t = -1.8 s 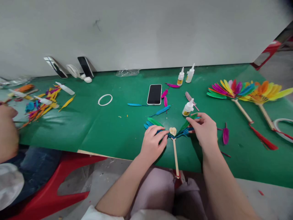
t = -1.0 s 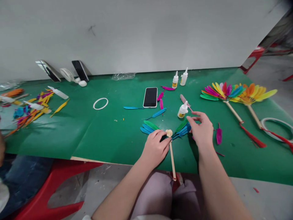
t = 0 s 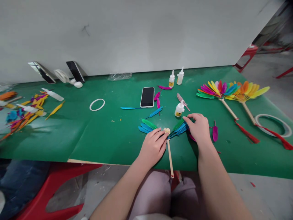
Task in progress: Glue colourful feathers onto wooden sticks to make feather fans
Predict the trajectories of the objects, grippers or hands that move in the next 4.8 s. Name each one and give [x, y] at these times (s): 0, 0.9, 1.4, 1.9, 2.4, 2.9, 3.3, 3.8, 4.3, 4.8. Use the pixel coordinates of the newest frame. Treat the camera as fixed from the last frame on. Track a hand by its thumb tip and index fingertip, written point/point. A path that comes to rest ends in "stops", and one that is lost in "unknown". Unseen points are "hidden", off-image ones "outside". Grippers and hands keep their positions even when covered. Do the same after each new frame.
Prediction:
left hand: [166, 141]/[170, 133] [168, 142]/[170, 138] [165, 140]/[170, 134] [144, 114]/[142, 107] [150, 118]/[148, 110] [149, 116]/[147, 110] [142, 113]/[144, 110] [145, 115]/[145, 110] [149, 119]/[148, 112] [164, 145]/[167, 141]
right hand: [185, 115]/[185, 118] [184, 116]/[185, 118] [190, 113]/[189, 113] [174, 138]/[166, 135] [172, 139]/[167, 136] [171, 140]/[168, 138] [170, 139]/[169, 140] [172, 140]/[168, 139] [174, 139]/[166, 136] [187, 114]/[189, 112]

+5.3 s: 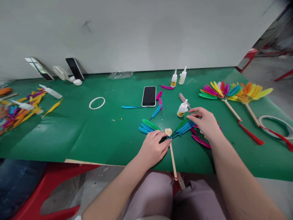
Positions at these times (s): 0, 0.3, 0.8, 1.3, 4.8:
green feather: [182, 124] [182, 127] [178, 131] hidden [171, 150]
left hand: [169, 145]/[172, 141] [169, 145]/[172, 141] [169, 145]/[173, 140] [166, 142]/[173, 147] [172, 154]/[176, 149]
right hand: [187, 116]/[189, 113] [187, 119]/[190, 115] [184, 125]/[183, 125] unknown

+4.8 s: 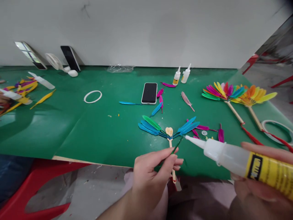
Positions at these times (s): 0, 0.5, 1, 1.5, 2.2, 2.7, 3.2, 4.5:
green feather: [173, 152] [174, 152] [174, 152] [174, 153] [178, 162] stops
glue bottle with yellow label: hidden hidden hidden [243, 148] [231, 136] [226, 135] [226, 137] [227, 137]
left hand: [174, 156]/[180, 151] [174, 157]/[182, 152] [173, 157]/[181, 152] [176, 155]/[182, 156] [182, 163]/[192, 157] [183, 164]/[193, 158] [183, 164]/[193, 159] [182, 165]/[192, 156]

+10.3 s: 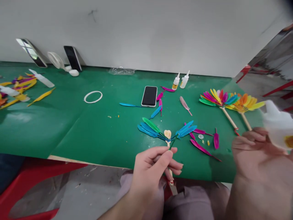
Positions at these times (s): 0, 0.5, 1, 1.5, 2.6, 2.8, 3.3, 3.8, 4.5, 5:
green feather: [169, 149] [158, 143] [144, 142] [174, 156] [158, 151] [159, 156] [163, 158] [163, 158] stops
green feather: [152, 125] [152, 125] [152, 125] [148, 125] [218, 112] [218, 152] [207, 147] [205, 145] stops
glue bottle with yellow label: [279, 127] [211, 117] [203, 115] stops
left hand: [171, 150]/[175, 153] [160, 145]/[161, 146] [152, 141]/[155, 147] [175, 158]/[179, 167] [162, 150]/[169, 159] [161, 156]/[167, 166] [165, 159]/[172, 172] [165, 159]/[171, 172] [167, 161]/[173, 171] [167, 161]/[173, 173]
right hand: outside/[271, 122] [201, 119]/[206, 114] [205, 124]/[208, 123] [155, 131]/[159, 132] [196, 116]/[202, 117] [203, 147]/[210, 148] [194, 144]/[202, 148] [194, 143]/[201, 148] stops

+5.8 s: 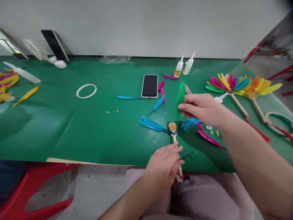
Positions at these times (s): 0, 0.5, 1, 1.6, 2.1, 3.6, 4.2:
green feather: [181, 101] [159, 113] [157, 116] [156, 119] stops
right hand: [179, 107]/[188, 115] [160, 116]/[169, 115] [158, 118]/[167, 117] [156, 120]/[165, 118] [156, 121]/[165, 120] [181, 129]/[173, 132] [181, 129]/[172, 132]

